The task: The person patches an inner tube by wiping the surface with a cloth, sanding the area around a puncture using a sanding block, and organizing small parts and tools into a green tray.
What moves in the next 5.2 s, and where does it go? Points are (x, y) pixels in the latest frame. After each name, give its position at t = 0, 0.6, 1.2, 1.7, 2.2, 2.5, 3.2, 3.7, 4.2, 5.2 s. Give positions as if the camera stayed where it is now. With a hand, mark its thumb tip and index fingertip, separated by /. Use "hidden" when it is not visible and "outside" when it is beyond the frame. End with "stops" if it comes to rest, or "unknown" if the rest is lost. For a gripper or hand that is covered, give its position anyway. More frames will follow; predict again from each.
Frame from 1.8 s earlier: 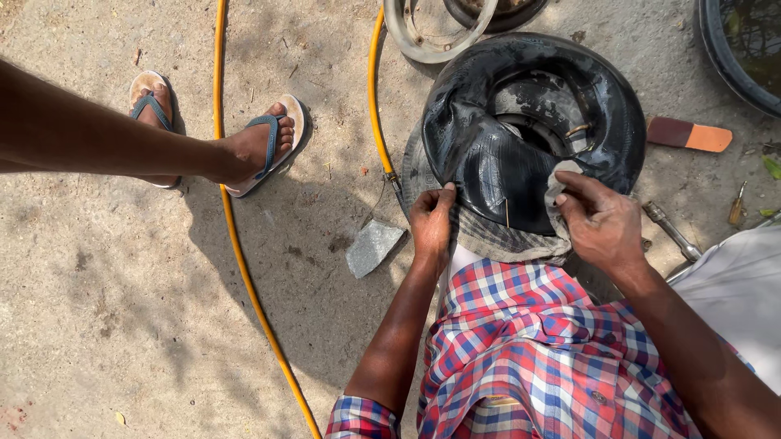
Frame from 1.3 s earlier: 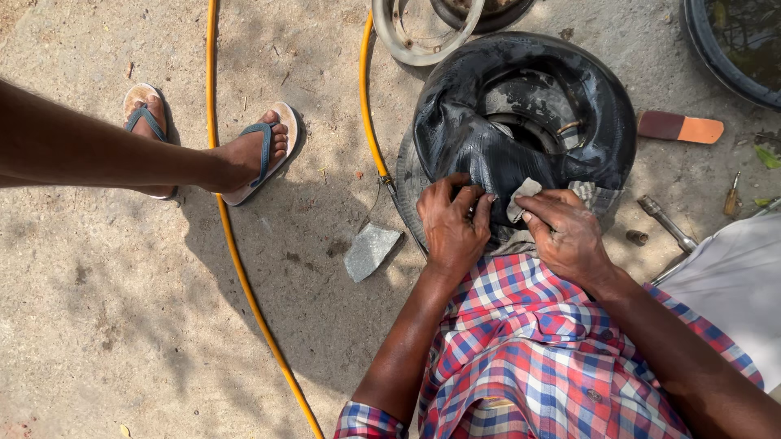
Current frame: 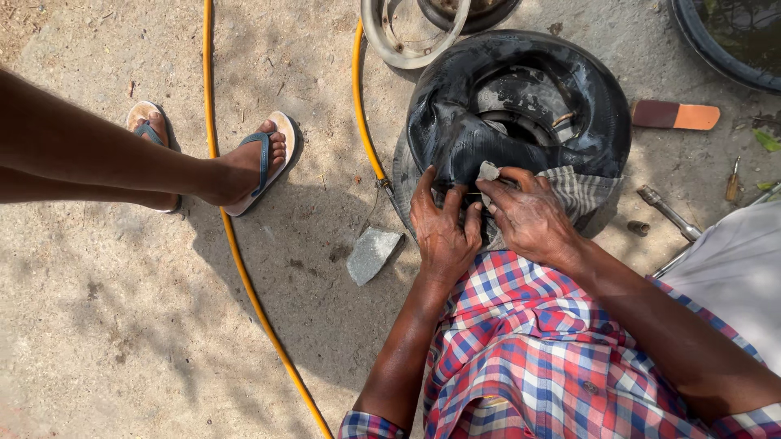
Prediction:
grey checkered cloth: (567, 195) (520, 230) (533, 212) (564, 210) (548, 193) (505, 233) (505, 238) (520, 218) (506, 233) (487, 229)
left hand: (475, 205)/(465, 184) (488, 228)/(484, 217) (439, 201)/(443, 206) (452, 210)/(438, 193) (455, 210)/(433, 190) (454, 212)/(430, 192) (458, 213)/(432, 192) (453, 211)/(431, 191) (463, 215)/(439, 189) (399, 194)/(381, 173)
right hand: (495, 214)/(484, 183) (540, 180)/(529, 162) (526, 250)/(505, 235) (501, 225)/(495, 191) (470, 207)/(478, 155) (512, 233)/(535, 197) (539, 219)/(537, 195) (495, 257)/(483, 228) (512, 214)/(498, 190) (526, 217)/(523, 180)

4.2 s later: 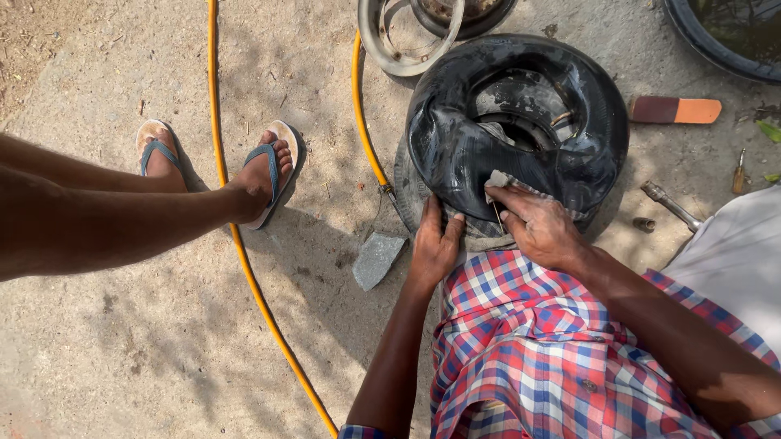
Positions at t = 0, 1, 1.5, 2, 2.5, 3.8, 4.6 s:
grey checkered cloth: (503, 229) (484, 226) (486, 225) (482, 228) (489, 232) (490, 216) (490, 233)
left hand: (459, 213)/(435, 188) (395, 195)/(378, 175) (441, 190)/(419, 168) (392, 222)/(393, 219) (433, 181)/(437, 197) (421, 186)/(434, 199) (431, 203)/(428, 198)
right hand: (507, 210)/(493, 186) (523, 212)/(518, 175) (520, 210)/(517, 174) (522, 193)/(508, 165) (536, 204)/(509, 182) (478, 214)/(480, 168) (551, 232)/(520, 207)

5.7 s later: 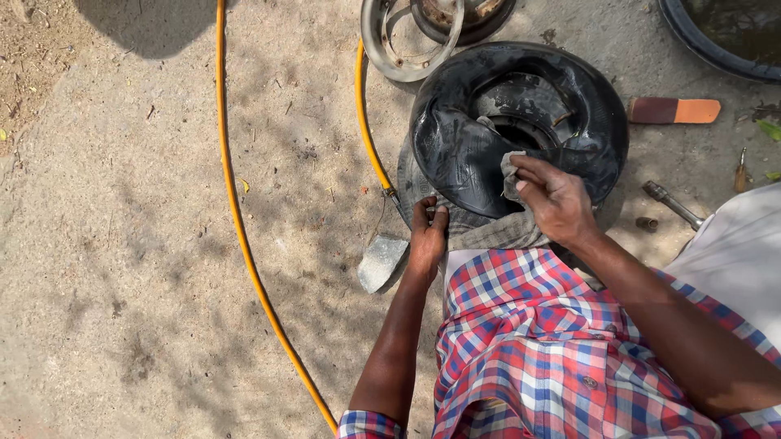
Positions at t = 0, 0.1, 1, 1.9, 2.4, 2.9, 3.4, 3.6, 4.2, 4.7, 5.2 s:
black rubber inner tube: (520, 132) (519, 130) (526, 136) (520, 138) (551, 128) (546, 125) (519, 126) (519, 126) (519, 126) (519, 126) (508, 131)
grey checkered cloth: (506, 229) (506, 229) (531, 213) (500, 241) (502, 256) (474, 239) (474, 239) (474, 239) (463, 235) (453, 236) (466, 240)
thin wooden toothpick: (509, 198) (509, 198) (509, 198) (509, 198) (509, 198) (509, 198) (509, 198) (509, 198) (509, 198) (478, 190) (496, 181)
left hand: (442, 209)/(435, 200) (443, 208)/(436, 199) (445, 212)/(433, 204) (460, 219)/(423, 197) (458, 236)/(422, 197) (464, 234)/(417, 187) (389, 215)/(380, 204) (381, 184)/(352, 176) (412, 269)/(379, 236) (423, 219)/(401, 208) (423, 210)/(410, 205)
right hand: (526, 185)/(521, 160) (537, 191)/(538, 160) (482, 254)/(482, 212) (536, 214)/(537, 184) (542, 284)/(548, 272) unknown

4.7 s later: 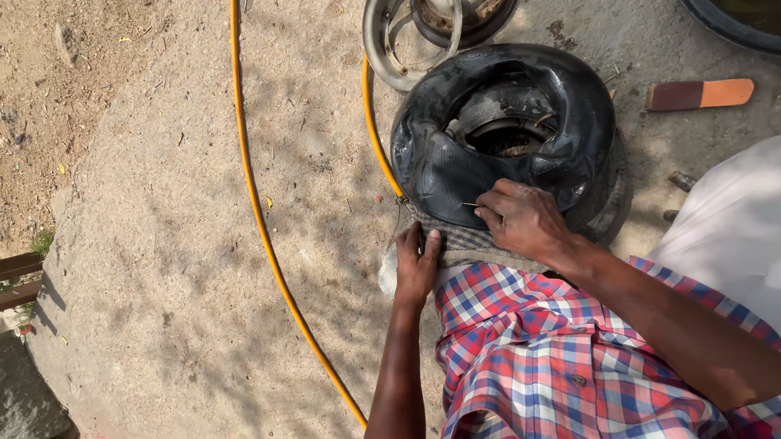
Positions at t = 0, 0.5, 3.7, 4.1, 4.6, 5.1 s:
black rubber inner tube: (503, 137) (500, 142) (479, 147) (476, 147) (470, 147) (475, 139)
grey checkered cloth: (470, 244) (481, 248) (427, 225) stops
thin wooden toothpick: (472, 205) (487, 195) hidden hidden hidden hidden
orange and maroon sanding block: (700, 94) (700, 94) (749, 202) (618, 177) (555, 200) (553, 216)
left hand: (436, 230)/(416, 221) (434, 222)/(423, 217) (464, 200)/(492, 193) (475, 198)/(503, 195) (476, 195)/(500, 194) (483, 191)/(503, 194)
right hand: (477, 212)/(479, 199) (503, 195)/(506, 194) (747, 176)/(721, 150) (567, 208)/(584, 189) (522, 230)/(532, 174) (514, 244)/(523, 202)

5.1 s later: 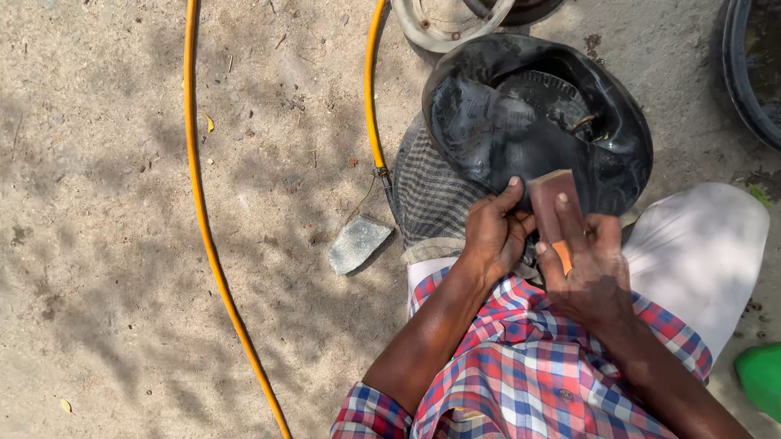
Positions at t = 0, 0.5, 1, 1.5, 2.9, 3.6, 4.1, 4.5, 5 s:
black rubber inner tube: (537, 124) (529, 133) (530, 132) (544, 141) (539, 136) (548, 136) (558, 143) (555, 144) (547, 142)
orange and maroon sanding block: (558, 222) (547, 199) (568, 150) (566, 232) (558, 194) (567, 220) (590, 217) (605, 195) (572, 221)
left hand: (511, 182)/(530, 190) (513, 182)/(530, 199) (517, 190)/(523, 211) (523, 193)/(536, 209) (523, 191)/(537, 208) (529, 193)/(544, 206) (518, 189)/(544, 196) (521, 187)/(541, 192) (521, 190)/(534, 199)
right hand: (538, 247)/(560, 205) (528, 224)/(539, 187) (557, 180)/(583, 136) (559, 237)/(575, 191) (547, 218)/(550, 208) (553, 244)/(557, 235) (577, 244)/(599, 199) (585, 215)/(613, 165) (557, 243)/(571, 204)

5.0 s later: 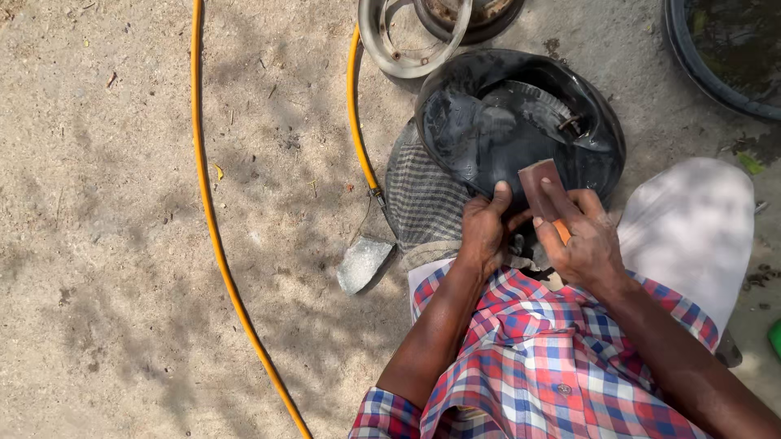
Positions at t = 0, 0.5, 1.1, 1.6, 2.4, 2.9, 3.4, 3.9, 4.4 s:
black rubber inner tube: (520, 132) (528, 136) (528, 132) (525, 134) (530, 136) (528, 134) (532, 141) (537, 140) (539, 142)
orange and maroon sanding block: (547, 201) (539, 154) (550, 211) (545, 164) (584, 141) (553, 223) (556, 187) (581, 148) (590, 197)
left hand: (500, 178)/(514, 187) (506, 182)/(525, 189) (499, 175)/(521, 183) (502, 178)/(525, 187) (509, 185)/(532, 197) (503, 177)/(524, 190) (509, 182)/(531, 198) (516, 189)/(538, 205) (536, 212)/(532, 194)
right hand: (535, 223)/(544, 186) (534, 180)/(544, 143) (540, 219)/(555, 178) (534, 188)/(554, 150) (567, 163)/(568, 144) (546, 224)/(565, 185) (538, 201)/(551, 167) (572, 180)/(576, 157) (577, 204)/(600, 171)

